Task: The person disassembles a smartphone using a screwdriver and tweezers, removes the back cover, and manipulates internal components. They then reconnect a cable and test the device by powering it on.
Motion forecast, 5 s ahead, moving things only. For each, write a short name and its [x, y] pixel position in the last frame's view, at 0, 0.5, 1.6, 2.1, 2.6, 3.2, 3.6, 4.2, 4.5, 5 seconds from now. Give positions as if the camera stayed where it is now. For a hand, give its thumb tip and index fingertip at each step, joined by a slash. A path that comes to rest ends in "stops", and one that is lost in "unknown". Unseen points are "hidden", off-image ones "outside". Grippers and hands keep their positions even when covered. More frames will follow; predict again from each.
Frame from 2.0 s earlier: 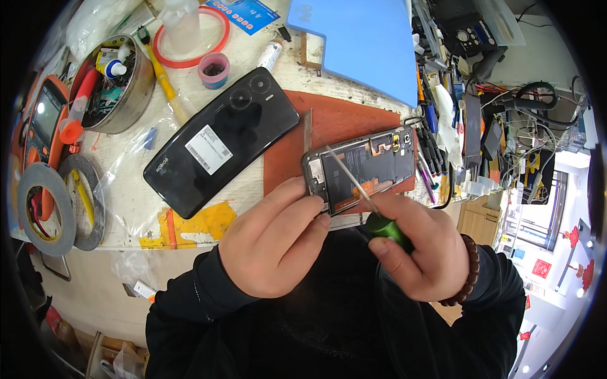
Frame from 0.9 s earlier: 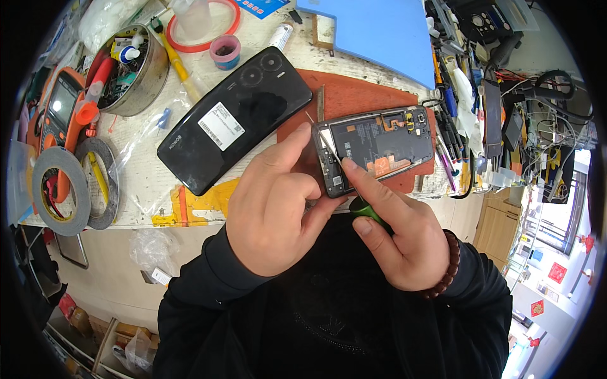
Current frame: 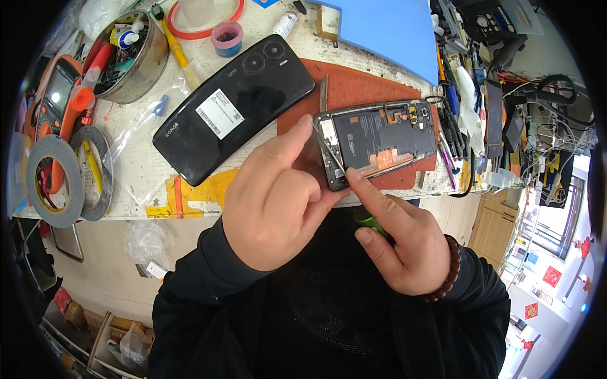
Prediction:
green-handled screwdriver tool: [370, 219] [370, 225] [371, 232] [369, 237] [383, 238] [390, 231] [392, 230] [388, 234] [391, 234] [394, 236]
left hand: [332, 188]/[299, 193] [329, 188]/[297, 192] [326, 179]/[312, 132] [322, 174]/[310, 139] [321, 172]/[325, 135] [329, 174]/[326, 136] [328, 171]/[326, 135] [328, 172]/[325, 134] [329, 172]/[325, 134] [326, 177]/[324, 140]
right hand: [364, 234]/[354, 169] [364, 240]/[356, 178] [370, 245]/[358, 191] [369, 250]/[359, 196] [376, 248]/[381, 198] [377, 241]/[385, 198] [380, 239]/[390, 197] [377, 244]/[385, 200] unknown

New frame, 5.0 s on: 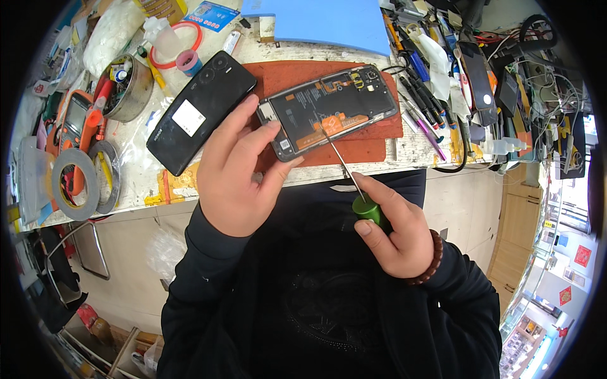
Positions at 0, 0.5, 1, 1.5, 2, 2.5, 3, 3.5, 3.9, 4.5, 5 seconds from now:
opened smartphone with exposed battery: [328, 109] [326, 106] [319, 96] [324, 146] [320, 155] [326, 158] [326, 160] [325, 161] [322, 165] [326, 167] [316, 160]
green-handled screwdriver tool: [368, 210] [404, 211] [411, 230] [407, 233] [404, 233] [404, 235] [399, 235] [395, 233] [395, 232] [393, 229] [403, 230]
left hand: [291, 160]/[273, 124] [302, 139]/[292, 66] [321, 120]/[320, 94] [334, 178]/[344, 103] [342, 188]/[319, 87] [341, 192]/[332, 95] [356, 195]/[327, 95] [356, 196]/[327, 97] [356, 196]/[322, 97] [348, 203]/[337, 103] [335, 194]/[315, 97]
right hand: [357, 225]/[356, 174] [388, 228]/[389, 184] [413, 228]/[390, 199] [403, 247]/[391, 213] [399, 246]/[391, 211] [397, 247]/[394, 213] [392, 247]/[390, 215] [385, 247]/[388, 215] [384, 246]/[387, 213] [383, 246]/[386, 209] [393, 245]/[396, 211]

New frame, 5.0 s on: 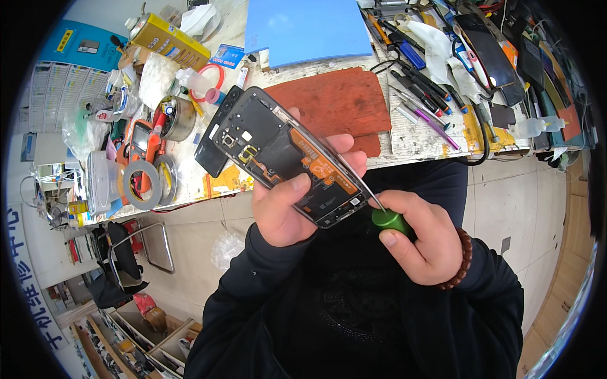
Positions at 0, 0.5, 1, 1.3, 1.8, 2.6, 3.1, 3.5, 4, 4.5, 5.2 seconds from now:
opened smartphone with exposed battery: [289, 157] [290, 159] [295, 161] [298, 162] [291, 156] [297, 157] [298, 154] [299, 157] [264, 157] [259, 164] [252, 167]
green-handled screwdriver tool: [389, 221] [394, 226] [397, 225] [400, 226] [405, 229] [414, 228] [418, 226] [416, 228] [406, 234] [398, 241] [391, 238]
left hand: [301, 182]/[291, 109] [293, 183]/[301, 111] [293, 184]/[311, 115] [293, 183]/[317, 117] [270, 177]/[300, 107] [279, 176]/[314, 109] [283, 174]/[313, 110] [283, 174]/[316, 111] [255, 181]/[255, 107] [232, 199]/[238, 106] [240, 210]/[235, 108]
right hand: [380, 237]/[376, 200] [386, 239]/[381, 207] [390, 239]/[384, 205] [393, 240]/[386, 207] [401, 244]/[389, 213] [415, 244]/[398, 211] [418, 242]/[403, 210] [417, 244]/[400, 210] [398, 249]/[390, 211] [391, 253]/[383, 219] [384, 251]/[375, 217]

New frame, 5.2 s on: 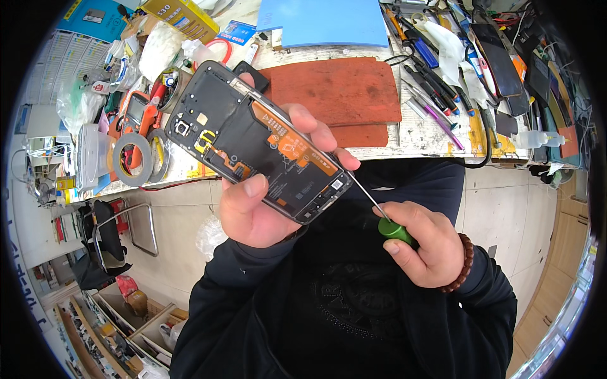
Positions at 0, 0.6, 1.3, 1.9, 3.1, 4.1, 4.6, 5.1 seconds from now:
opened smartphone with exposed battery: [258, 142] [268, 141] [310, 92] [312, 95] [313, 99] [333, 98] stops
green-handled screwdriver tool: [394, 230] [397, 220] [419, 216] [397, 284] [433, 217] [437, 217] [436, 215] [432, 211]
left hand: [245, 185]/[247, 77] [243, 174]/[259, 79] [296, 120]/[252, 70] [320, 281]/[320, 276] [295, 139]/[318, 126] [372, 147]/[401, 129] [365, 151]/[400, 131] [373, 148]/[397, 131]
right hand: [385, 244]/[380, 207] [387, 235]/[385, 196] [401, 236]/[404, 193] [412, 283]/[384, 272] [427, 203]/[407, 186] [430, 195]/[413, 192] [428, 194]/[413, 188] [425, 195]/[410, 185]

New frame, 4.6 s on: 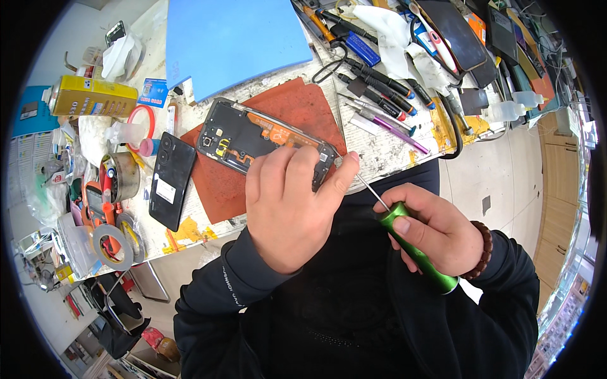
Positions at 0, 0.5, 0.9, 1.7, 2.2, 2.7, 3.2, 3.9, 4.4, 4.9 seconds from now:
opened smartphone with exposed battery: [267, 143] [267, 143] [266, 142] [264, 141] [264, 141] [263, 142] [265, 148] [265, 148] [265, 148] [230, 153]
green-handled screwdriver tool: [408, 239] [403, 236] [401, 232] [394, 220] [388, 215] [382, 213] [402, 275] [430, 203] [420, 190] [412, 203]
left hand: [317, 187]/[349, 159] [325, 184]/[346, 160] [323, 183]/[344, 158] [316, 185]/[341, 155] [315, 187]/[340, 157] [315, 188]/[338, 157] [314, 273]/[318, 265] [248, 282]/[230, 288] [269, 262]/[261, 257] [238, 216]/[244, 215]
right hand: [395, 221]/[378, 213] [391, 223]/[375, 211] [386, 219]/[371, 206] [378, 213]/[366, 199] [372, 209]/[360, 197] [368, 208]/[354, 196] [400, 301]/[378, 270] [420, 225]/[413, 195] [410, 208]/[401, 177] [402, 222]/[390, 191]

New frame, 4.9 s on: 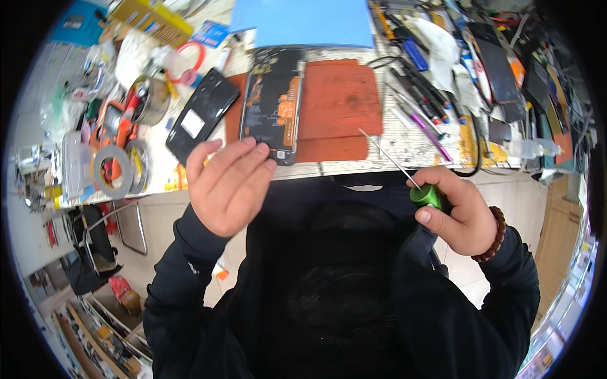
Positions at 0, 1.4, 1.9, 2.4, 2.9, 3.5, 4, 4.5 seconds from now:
green-handled screwdriver tool: [429, 199] [366, 188] [363, 192] [367, 193] [365, 191] [368, 196] [365, 194] [364, 192]
left hand: [258, 167]/[268, 163] [291, 164]/[247, 140] stops
right hand: [416, 215]/[411, 183] [369, 202]/[349, 175] [366, 208]/[348, 178] stops

